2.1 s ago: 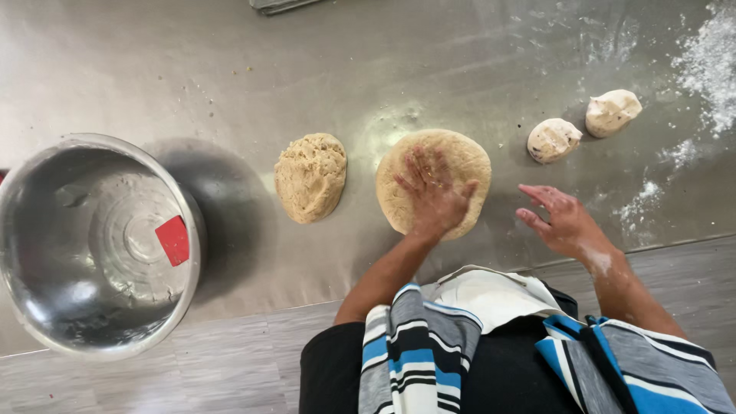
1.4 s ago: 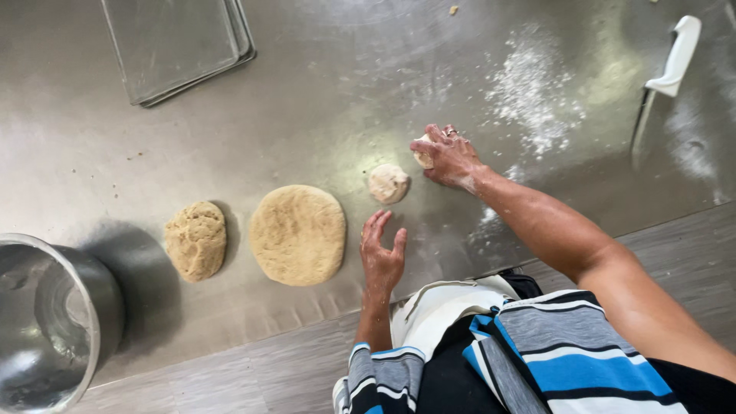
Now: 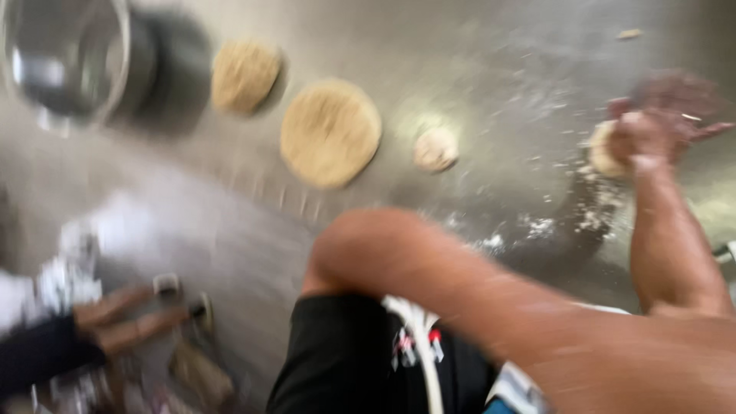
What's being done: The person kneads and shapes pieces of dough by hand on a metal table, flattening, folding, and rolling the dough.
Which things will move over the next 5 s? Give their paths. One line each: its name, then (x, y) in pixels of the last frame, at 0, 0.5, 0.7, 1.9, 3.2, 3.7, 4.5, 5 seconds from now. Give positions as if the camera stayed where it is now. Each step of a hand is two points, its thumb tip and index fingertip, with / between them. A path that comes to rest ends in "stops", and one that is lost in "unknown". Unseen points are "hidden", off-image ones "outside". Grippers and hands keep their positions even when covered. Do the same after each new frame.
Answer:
pale speckled dough piece: (612, 148) (601, 211) (655, 214) (642, 191) (668, 173) (647, 190) (660, 184) (665, 194)
left hand: outside/(735, 365) (543, 362)/(609, 333) (508, 295)/(541, 266) (472, 263)/(481, 243) (487, 249)/(495, 233) (480, 258)/(489, 240) (580, 192)/(585, 172) (667, 180)/(685, 164)
right hand: (626, 92)/(679, 62) (581, 192)/(627, 164) (597, 164)/(646, 129) (574, 170)/(620, 135) (585, 170)/(625, 133) (613, 172)/(655, 137) (678, 158)/(696, 146) (688, 199)/(715, 156)

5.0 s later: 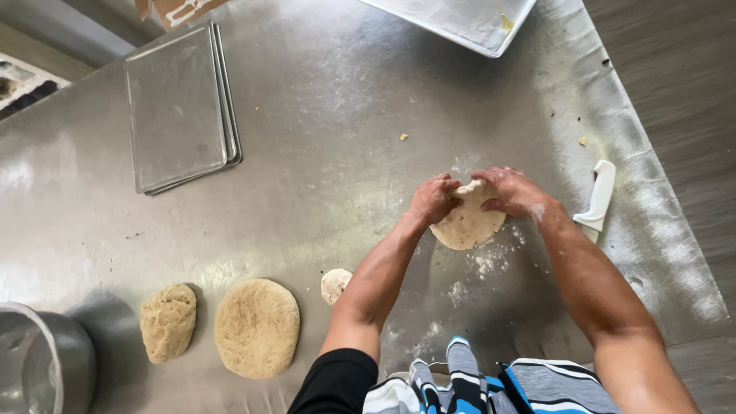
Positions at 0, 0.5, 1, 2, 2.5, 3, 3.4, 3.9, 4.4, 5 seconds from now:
large tan dough round: (256, 328) (256, 328) (256, 328) (256, 328) (256, 328) (269, 304) (279, 308) (271, 299) (254, 300) (269, 305)
pale speckled dough piece: (468, 215) (475, 216) (452, 222) (266, 340) (188, 330) (235, 311) (247, 311) (242, 308) (221, 312) (236, 315)
left hand: (463, 205)/(464, 190) (459, 205)/(466, 192) (430, 224)/(442, 209) (249, 351)/(250, 335) (181, 346)/(162, 339) (247, 321)/(209, 294) (263, 329)/(233, 293) (262, 302)/(235, 269) (244, 338)/(214, 302) (267, 322)/(247, 283)
right hand: (480, 210)/(469, 178) (487, 203)/(483, 192) (473, 228)/(469, 210) (280, 346)/(273, 328) (218, 333)/(203, 332) (224, 319)/(227, 286) (243, 322)/(242, 289) (235, 302)/(257, 272) (150, 316)/(156, 268) (236, 261)/(250, 220)

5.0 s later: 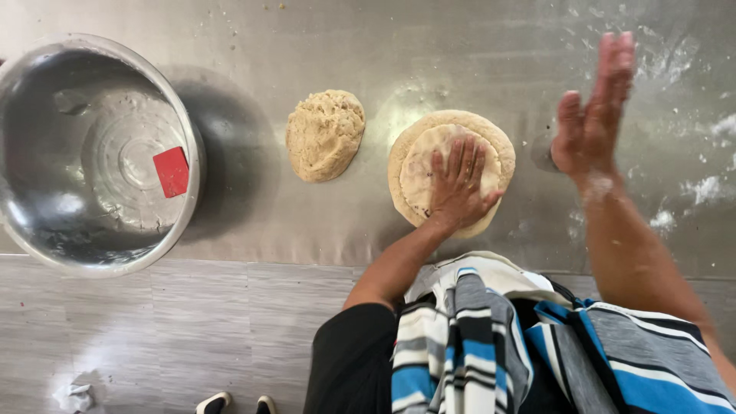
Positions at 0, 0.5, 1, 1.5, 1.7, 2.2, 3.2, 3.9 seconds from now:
large tan dough round: (451, 174) (447, 159) (454, 152) (445, 155) (447, 160) stops
pale speckled dough piece: (450, 173) (453, 161) (453, 158) (440, 163) (444, 165) (439, 171) (441, 180) (464, 167)
left hand: (503, 189)/(482, 138) (464, 151)/(438, 111) (436, 154)/(418, 124) (419, 151)/(399, 121) (408, 134)/(381, 111) (415, 139)/(397, 119) (406, 161)/(409, 139) (459, 163)/(445, 128)
right hand: (570, 98)/(607, 44) (506, 124)/(528, 72) (439, 143)/(448, 101) (411, 126)/(414, 99) (421, 119)/(418, 104) (420, 126)/(418, 118) (440, 137)/(430, 134) (489, 126)/(507, 95)

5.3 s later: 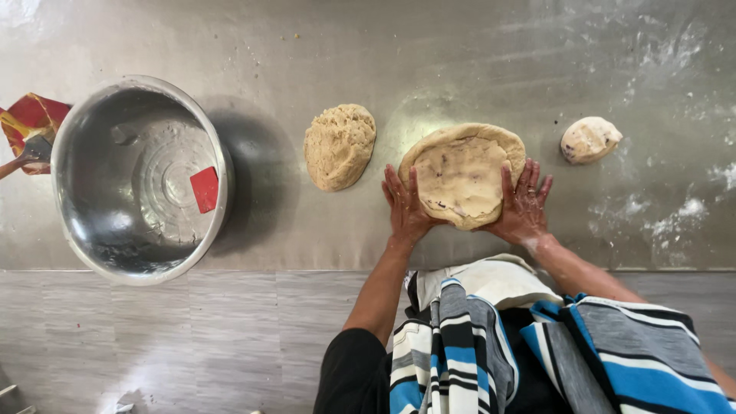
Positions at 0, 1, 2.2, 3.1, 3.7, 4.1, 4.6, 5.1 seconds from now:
large tan dough round: (462, 175) (456, 145) (467, 152) (469, 172) (466, 181) (471, 188) (479, 181) (487, 167)
pale speckled dough piece: (462, 179) (474, 141) hidden hidden hidden hidden hidden hidden
left hand: (458, 221)/(412, 171) (499, 155)/(489, 99) (461, 157)/(448, 149) (457, 223)/(448, 148) (459, 214)/(426, 144) (475, 175)/(465, 154) (487, 190)/(481, 156) (486, 197)/(488, 135)
right hand: (477, 231)/(511, 171) (507, 108)/(507, 109) (475, 177)/(480, 124) (486, 218)/(494, 143) (481, 219)/(484, 149) (462, 164)/(461, 147) (481, 191)/(479, 156) (493, 178)/(506, 128)

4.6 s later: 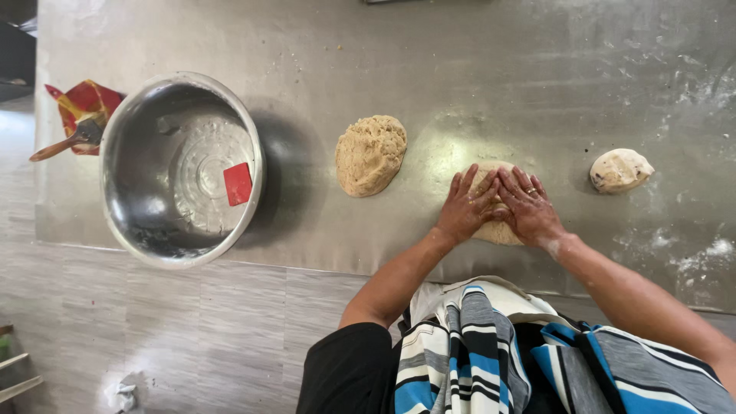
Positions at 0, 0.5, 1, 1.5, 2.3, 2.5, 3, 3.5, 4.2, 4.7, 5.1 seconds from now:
large tan dough round: (495, 204) (503, 192) (508, 197) (503, 184) (502, 185) (499, 175) (501, 178) (509, 179) (509, 172) (499, 177) (493, 177)
left hand: (501, 214)/(499, 180) (500, 220)/(508, 161) (509, 210)/(513, 182) (502, 226)/(507, 173) (498, 264)/(497, 203) (489, 261)/(492, 199) (419, 237)/(403, 212) (491, 246)/(495, 199) (488, 237)/(492, 193) (464, 233)/(461, 207) (418, 220)/(415, 210)
right hand: (496, 214)/(497, 180) (508, 203)/(526, 156) (512, 205)/(513, 178) (490, 211)/(514, 172) (475, 157)/(491, 119) (462, 156)/(474, 124) (425, 167)/(431, 136) (476, 127)/(491, 98) (488, 176)/(495, 141) (454, 208)/(454, 172) (423, 211)/(418, 176)

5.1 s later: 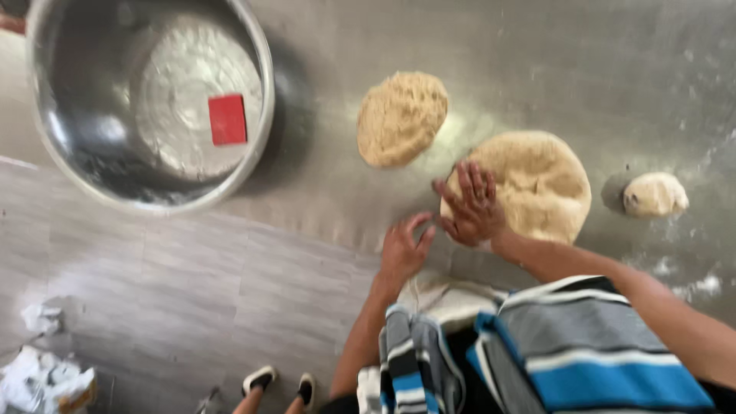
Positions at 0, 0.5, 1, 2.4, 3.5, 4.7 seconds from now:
large tan dough round: (517, 192) (510, 186) (511, 185) (525, 186) (540, 180) (508, 180)
left hand: (431, 225)/(428, 211) (458, 240)/(463, 214) (458, 249)/(461, 215) (606, 178)/(611, 122) (566, 190)/(566, 144) (461, 246)/(455, 203)
right hand: (436, 214)/(439, 175) (431, 177)/(445, 138) (437, 140)/(450, 99) (648, 262)/(677, 242) (550, 246)/(563, 218) (416, 170)/(427, 125)

